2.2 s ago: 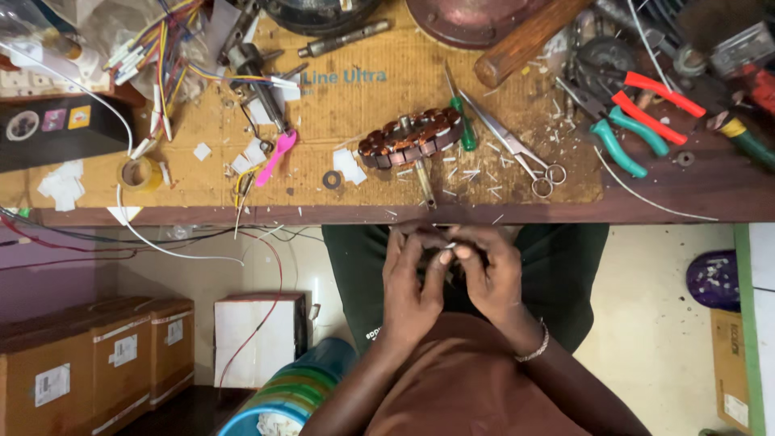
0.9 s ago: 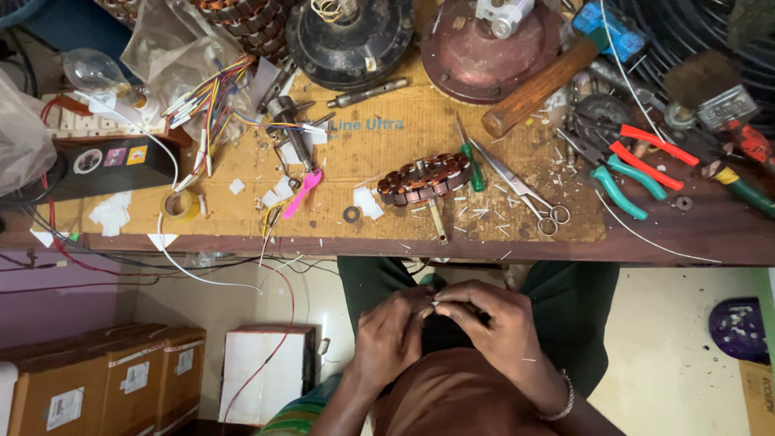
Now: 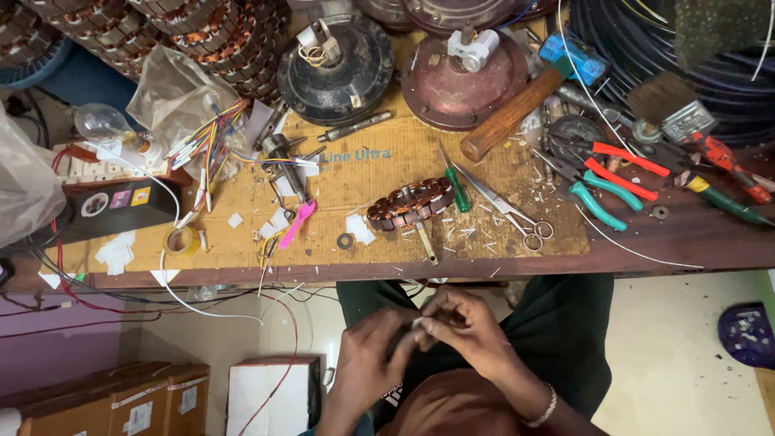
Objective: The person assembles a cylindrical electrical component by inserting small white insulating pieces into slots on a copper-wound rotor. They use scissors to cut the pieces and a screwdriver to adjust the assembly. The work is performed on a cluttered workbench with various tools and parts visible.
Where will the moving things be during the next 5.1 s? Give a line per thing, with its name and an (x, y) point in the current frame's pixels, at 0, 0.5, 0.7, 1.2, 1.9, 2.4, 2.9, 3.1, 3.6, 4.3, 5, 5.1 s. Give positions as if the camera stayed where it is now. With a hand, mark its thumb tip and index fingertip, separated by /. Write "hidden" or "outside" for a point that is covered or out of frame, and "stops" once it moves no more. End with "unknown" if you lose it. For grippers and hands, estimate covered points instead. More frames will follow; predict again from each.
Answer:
small white insulating piece: (418, 322) (431, 350) (446, 338) (519, 276) (425, 222) (420, 230) (441, 202) (435, 205) (431, 201) (428, 214) stops
left hand: (414, 331)/(413, 318) (430, 353)/(428, 346) (433, 347)/(435, 323) (415, 220)/(404, 172) (418, 216)/(409, 185) (419, 222)/(421, 184) (432, 220)/(429, 184) (432, 219)/(429, 184) (431, 216)/(426, 183) (422, 223)/(427, 192) stops
right hand: (425, 322)/(424, 321) (440, 342)/(443, 344) (458, 332)/(453, 332) (526, 277)/(529, 274) (434, 224)/(436, 216) (428, 228)/(435, 225) (449, 199)/(453, 195) (448, 207)/(445, 200) (445, 202)/(442, 190) (440, 217)/(431, 201) (446, 219)/(441, 212) (446, 217)/(442, 209)

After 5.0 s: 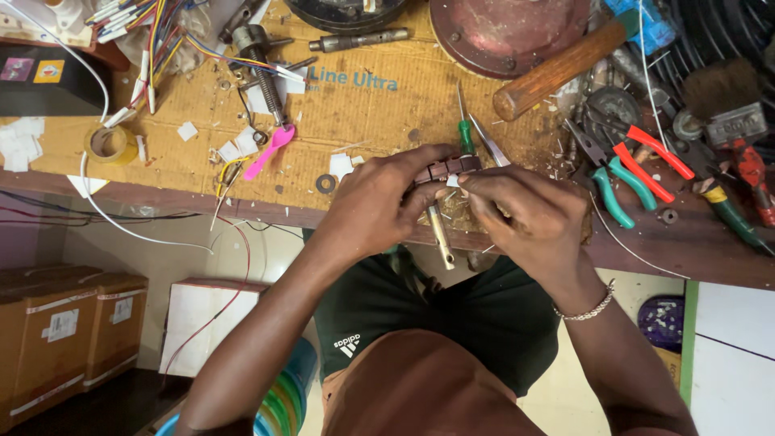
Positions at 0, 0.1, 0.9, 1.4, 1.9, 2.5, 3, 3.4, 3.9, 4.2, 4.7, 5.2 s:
copper-wound rotor with shaft: (434, 173) (435, 171) (437, 167) (428, 173) (430, 176) (405, 230) (399, 220) (405, 219) (409, 216) (415, 218) (429, 217) (422, 166)
small white insulating piece: (453, 180) (455, 177) (459, 170) (453, 175) (453, 178) (433, 233) (421, 237) (424, 238) (424, 241) (427, 234) hidden hidden
left hand: (442, 189)/(451, 147) (444, 187)/(455, 147) (453, 177)/(455, 151) (447, 182)/(447, 152) (446, 189)/(444, 152) (428, 243)/(422, 196) (417, 231)/(399, 205) (421, 232)/(404, 205) (422, 235)/(404, 212) (426, 238)/(408, 215) (422, 235)/(426, 206) (420, 182)/(429, 146)
right hand: (473, 190)/(471, 181) (474, 188)/(474, 179) (465, 182)/(467, 172) (470, 193)/(458, 176) (462, 182)/(460, 181) (430, 229)/(433, 191) (421, 233)/(424, 199) (424, 235)/(431, 199) (425, 239)/(432, 208) (429, 237)/(436, 214) (445, 234)/(451, 203) (543, 220)/(545, 213)

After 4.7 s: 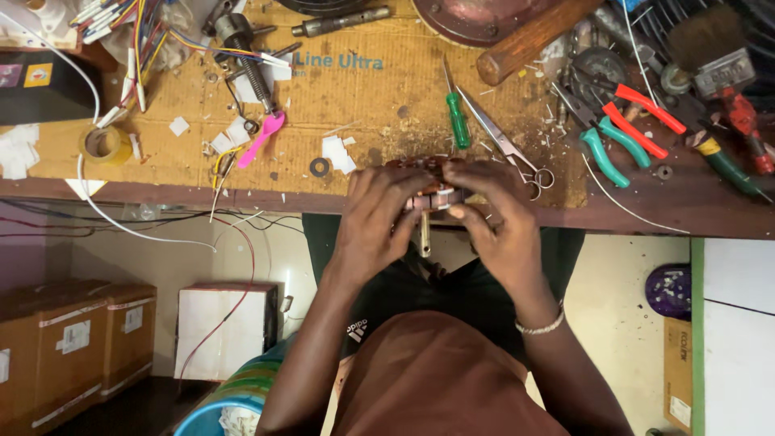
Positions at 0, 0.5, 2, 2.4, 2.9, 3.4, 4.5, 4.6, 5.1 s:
copper-wound rotor with shaft: (431, 188) (417, 136) (410, 119) stops
steel scissors: (506, 147) (506, 147) (546, 196) (556, 219) (434, 245) (438, 255) (536, 147) stops
small white insulating piece: hidden hidden (354, 208) (323, 205) (416, 216) (417, 217) (419, 234) (430, 240) (437, 253)
left hand: (426, 210)/(427, 179) (419, 158)/(425, 120) (350, 223)/(353, 210) (319, 208)/(319, 195) (406, 220)/(408, 208) (410, 214)/(413, 213) (411, 238)/(414, 231) (421, 242)/(423, 235) (432, 250)/(434, 245)
right hand: (448, 207)/(452, 174) (545, 188)/(546, 180) (559, 255)/(577, 206) (533, 271)/(533, 240) (441, 323)/(420, 287) (450, 333)/(428, 292) (562, 181)/(554, 155) (488, 223)/(482, 201) (443, 260)/(447, 248)

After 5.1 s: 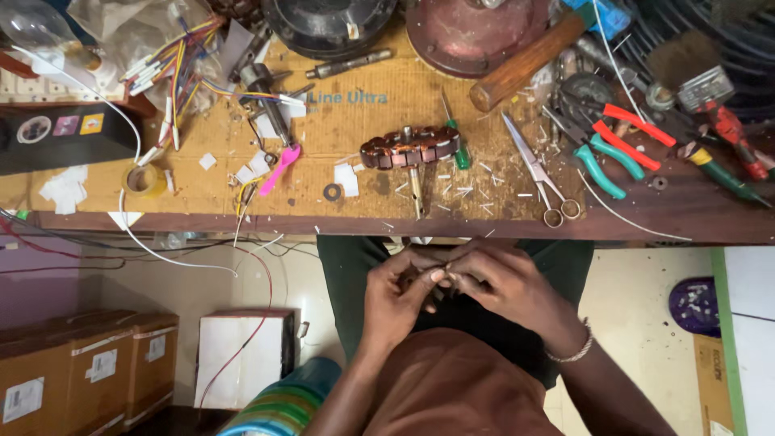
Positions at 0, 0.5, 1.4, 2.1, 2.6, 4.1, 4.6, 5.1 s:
small white insulating piece: (444, 271) (430, 272) (442, 249) (437, 283) (435, 279) (450, 296) (514, 252) (534, 272)
left hand: (440, 269)/(443, 265) (425, 269)/(425, 271) (432, 258)/(435, 252) (429, 284)/(433, 280) (427, 284)/(426, 278) (442, 298)/(440, 292) (440, 231)/(431, 176) (408, 165)/(408, 115)
right hand: (451, 278)/(452, 266) (438, 275)/(441, 262) (451, 258)/(454, 249) (444, 293)/(452, 281) (443, 283)/(443, 275) (454, 288)/(446, 295) (520, 262)/(515, 254) (541, 277)/(539, 269)

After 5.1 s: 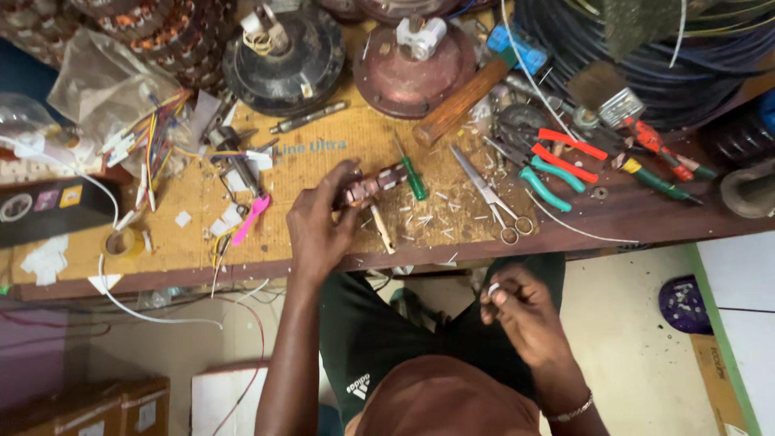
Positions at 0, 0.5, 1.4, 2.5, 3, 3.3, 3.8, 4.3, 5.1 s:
copper-wound rotor with shaft: (368, 188) (371, 206) (369, 191) (364, 204) (372, 202) (376, 203) (380, 201) (382, 204) (380, 233)
small white insulating piece: (493, 289) (427, 219) (398, 194) (383, 204) (379, 207) (383, 207) (384, 201) (383, 205) (390, 237)
left hand: (359, 203)/(351, 160) (381, 224)/(361, 166) (386, 204)/(382, 171) (377, 208)/(380, 174) (381, 219)/(381, 181) (384, 218)/(385, 181) (387, 209)/(384, 186) (388, 213)/(384, 193) (381, 248)/(364, 213)
right hand: (499, 293)/(497, 286) (442, 219)/(447, 211) (412, 191)/(404, 184) (394, 206)/(390, 188) (400, 209)/(392, 201) (402, 213)/(394, 205) (404, 211)/(388, 201) (391, 214)/(386, 204) (396, 242)/(384, 212)

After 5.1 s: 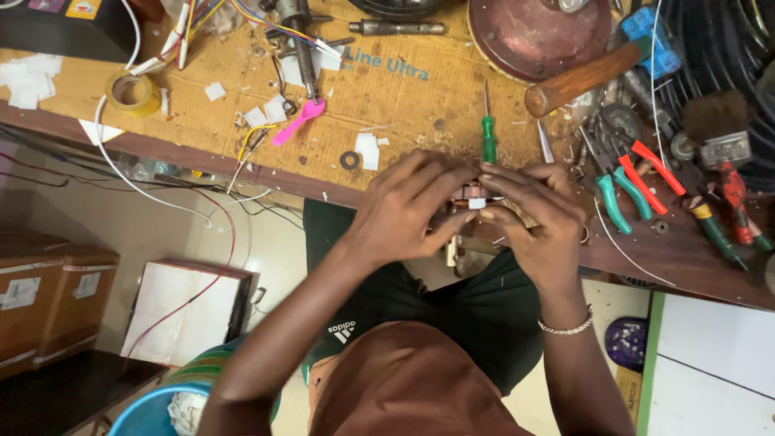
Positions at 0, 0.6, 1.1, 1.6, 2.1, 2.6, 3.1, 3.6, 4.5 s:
copper-wound rotor with shaft: (463, 194) (456, 197) (454, 193) (453, 195) (462, 193) (465, 167) (466, 159) (463, 151) (463, 151)
steel scissors: (547, 151) (547, 151) (547, 151) (547, 151) (547, 151) (547, 151) (568, 188) (564, 191) (570, 223)
small white insulating piece: (477, 203) (469, 207) (467, 215) (466, 219) hidden hidden hidden hidden hidden
left hand: (470, 213)/(470, 168) (462, 210)/(460, 176) (464, 217)/(461, 186) (466, 220)/(463, 193) (464, 219)/(469, 184) (453, 190)/(472, 151) (443, 201)/(467, 140) (382, 206)/(376, 163) (357, 211)/(358, 166)
right hand: (479, 210)/(486, 175) (475, 213)/(478, 180) (475, 218)/(477, 192) (473, 219)/(481, 193) (483, 209)/(486, 179) (494, 201)/(523, 161) (574, 215)/(573, 211) (565, 236)/(584, 225) (569, 270)/(593, 242)

